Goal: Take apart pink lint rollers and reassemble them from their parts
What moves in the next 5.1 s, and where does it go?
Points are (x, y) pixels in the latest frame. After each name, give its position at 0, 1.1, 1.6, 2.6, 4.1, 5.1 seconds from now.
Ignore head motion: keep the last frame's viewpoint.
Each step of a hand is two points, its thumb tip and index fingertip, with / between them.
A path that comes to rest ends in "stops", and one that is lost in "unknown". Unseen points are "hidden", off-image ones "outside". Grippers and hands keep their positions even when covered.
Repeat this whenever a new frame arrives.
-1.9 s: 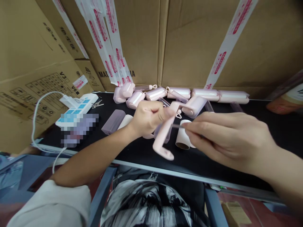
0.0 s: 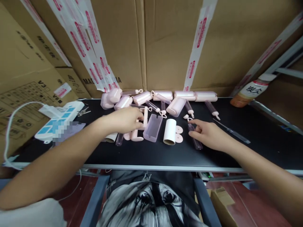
pink roller frame: (143, 120) (148, 131) stops
translucent purple handle: (196, 137) (189, 135) (188, 134) stops
pink roller frame: (171, 112) (171, 112) (171, 112) (172, 112) (178, 95) (129, 89)
translucent purple roller cover: (177, 106) (177, 106) (177, 106) (176, 106) (177, 92) (88, 70)
left hand: (143, 124)/(141, 124) (111, 145)/(114, 123) (118, 145)/(117, 125) (139, 110)/(141, 106) (183, 92)/(178, 86) (97, 88)/(90, 50)
right hand: (189, 132)/(187, 124) (181, 128)/(180, 122) (175, 138)/(176, 122) (184, 104)/(182, 99) (185, 117)/(186, 118) (169, 109)/(169, 110)

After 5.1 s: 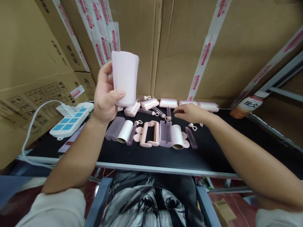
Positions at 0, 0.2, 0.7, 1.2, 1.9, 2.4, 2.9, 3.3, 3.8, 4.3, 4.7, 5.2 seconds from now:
pink roller frame: (144, 94) (131, 91) (152, 104) (155, 100) (157, 112) (179, 114) (184, 104) (184, 103) (182, 105) (177, 107) (176, 106) (193, 94)
translucent purple roller cover: (125, 78) (126, 90) (141, 102) (152, 98) (153, 112) (142, 99) (108, 119) (99, 125) (106, 129) (110, 131) (114, 126) (114, 126)
white lint roll: hidden hidden (142, 102) (146, 98) (151, 112) (171, 109) (177, 99) (176, 99) (173, 101) (169, 103) (169, 103) (185, 90)
translucent purple handle: hidden hidden (168, 106) (171, 103) (170, 118) (187, 119) (190, 113) (189, 113) (188, 114) (185, 113) (184, 112) (197, 104)
pink heart-loop plug: hidden hidden (184, 107) (190, 106) (184, 121) hidden hidden hidden hidden hidden hidden hidden
left hand: (130, 92)/(122, 62) (136, 100)/(129, 69) (146, 102)/(150, 94) (148, 98)/(158, 97) (161, 119)/(153, 102) (146, 106)/(139, 90) unknown
right hand: (176, 115)/(175, 116) (162, 107)/(161, 108) (174, 111)/(175, 106) (184, 113)/(180, 101) (183, 118)/(178, 121) (190, 124)/(181, 119) (191, 116)/(186, 113) (191, 116)/(187, 113) (188, 117)/(184, 113) (185, 117)/(182, 113) (185, 116)/(182, 112) (198, 107)/(195, 107)

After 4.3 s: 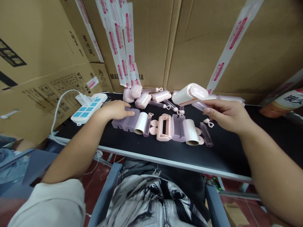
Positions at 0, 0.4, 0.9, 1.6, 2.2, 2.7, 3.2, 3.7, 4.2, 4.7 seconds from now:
pink roller frame: (192, 100) (191, 98) (214, 84) (182, 103) (169, 99) (165, 97) (165, 81) (144, 71) (148, 79) (145, 83)
translucent purple roller cover: (120, 120) (125, 114) stops
white lint roll: (184, 95) (183, 94) (205, 79) (174, 98) (161, 95) (157, 93) (153, 86) (137, 75) (140, 82) (137, 85)
translucent purple handle: (200, 107) (199, 105) (219, 95) (194, 113) (186, 108) (184, 106) (181, 91) (178, 74) (178, 91) (174, 101)
pink heart-loop plug: hidden hidden hidden hidden (214, 111) (213, 109) (226, 95) (255, 88) (213, 116) (218, 136)
left hand: (134, 113)/(129, 106) (138, 108)/(135, 101) (142, 111)/(136, 104) (185, 106)/(179, 90) (175, 97)/(165, 88) (170, 89)/(162, 85) (196, 102)/(196, 103) (183, 87)/(179, 82) (178, 96)/(177, 92) (172, 106)/(175, 101)
right hand: (202, 110)/(198, 106) (201, 109)/(198, 105) (219, 99)/(214, 99) (203, 116)/(195, 109) (203, 112)/(199, 117) (197, 116)/(196, 111) (204, 101)/(207, 116) (221, 98)/(226, 103) (209, 117)/(207, 113) (217, 128)/(214, 126)

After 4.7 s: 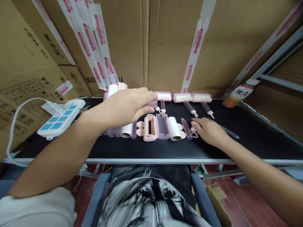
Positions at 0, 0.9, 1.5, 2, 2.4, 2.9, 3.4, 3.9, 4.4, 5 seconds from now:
translucent purple handle: (187, 129) (183, 126) (169, 116) (133, 129) (125, 135) hidden hidden hidden hidden hidden
pink roller frame: (121, 88) (92, 87) (93, 88) (89, 84) (110, 89) (132, 98) (152, 106) (155, 108) (173, 116) (191, 110)
white lint roll: (113, 90) (83, 92) (85, 93) (81, 89) (99, 93) (124, 99) (144, 103) (147, 109) (160, 117) (173, 110)
translucent purple handle: (151, 103) (126, 104) (125, 106) (124, 103) (140, 114) (150, 115) (159, 115) (162, 120) hidden hidden
left hand: (150, 107)/(153, 102) (131, 110)/(137, 101) (129, 110)/(137, 103) (130, 109)/(138, 103) (141, 117)/(149, 112) (169, 112)/(164, 98) (159, 113)/(153, 98) (160, 120)/(156, 106) (164, 123)/(162, 114) (181, 121)/(176, 106)
right hand: (193, 122)/(191, 121) (187, 137)/(179, 121) (175, 125)/(169, 109) (134, 139)/(131, 121) (141, 114)/(136, 109) (171, 108)/(161, 110) (157, 122)/(154, 126) (160, 125)/(155, 121) (169, 122)/(174, 118) (183, 120)/(194, 111)

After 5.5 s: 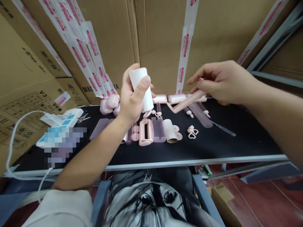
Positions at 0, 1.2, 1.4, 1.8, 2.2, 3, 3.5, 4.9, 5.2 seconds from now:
pink roller frame: (186, 102) (196, 129) stops
white lint roll: (142, 90) (131, 106) (126, 108) (117, 106) (120, 105) (137, 111) (165, 111) (200, 96) (184, 103)
translucent purple handle: (201, 115) hidden hidden hidden (224, 138) stops
round pink end cap: hidden (145, 126) (145, 126) (146, 125) (164, 112) (184, 132) stops
round pink end cap: hidden hidden hidden hidden hidden hidden (156, 106) (185, 123) (185, 123)
left hand: (151, 78)/(143, 73) (128, 90)/(129, 94) (123, 90)/(126, 95) (110, 83)/(121, 92) (115, 87)/(121, 92) (134, 97)/(132, 99) (169, 113)/(158, 102) (198, 88)/(187, 78) (185, 96)/(177, 90)
right hand: (198, 84)/(192, 87) (160, 126)/(162, 127) (146, 131)/(149, 129) (145, 127)/(149, 128) (165, 115)/(170, 117) (182, 124)/(180, 124) (169, 124)/(163, 108) (201, 95)/(191, 103) (221, 117)/(221, 118)

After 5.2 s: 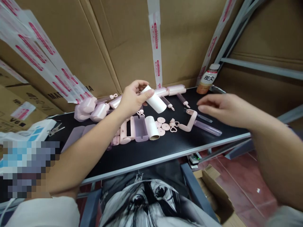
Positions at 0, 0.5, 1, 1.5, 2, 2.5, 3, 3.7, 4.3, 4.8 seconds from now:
thin metal prying tool: (203, 117) (203, 117) (203, 117) (203, 117) (199, 114) (196, 112) (193, 112) (195, 114) (183, 113) (150, 116)
pink roller frame: (190, 121) (193, 117) (199, 110) (198, 115) (204, 91) (185, 97) (180, 110) (184, 111) (171, 112) (133, 123)
white lint roll: (154, 100) (159, 103) (161, 125) (165, 127) stops
translucent purple handle: (208, 128) (205, 120) (211, 119) (207, 120) (191, 110) hidden hidden hidden hidden hidden
left hand: (156, 92)/(150, 87) (162, 93)/(159, 93) (165, 116)/(159, 118) (176, 105)/(172, 107) (194, 79)/(198, 106) (183, 100)/(168, 107) (177, 114)/(168, 116) (176, 117)/(176, 114) (169, 107)/(158, 118) (136, 112)/(129, 130)
right hand: (194, 109)/(195, 109) (202, 123)/(200, 122) (203, 120)/(202, 119) (201, 122)/(200, 118) (191, 108)/(197, 106) (201, 113)/(201, 115) (203, 116)/(193, 115) (202, 115)/(195, 118) (191, 112)/(188, 121) (155, 118)/(150, 121)

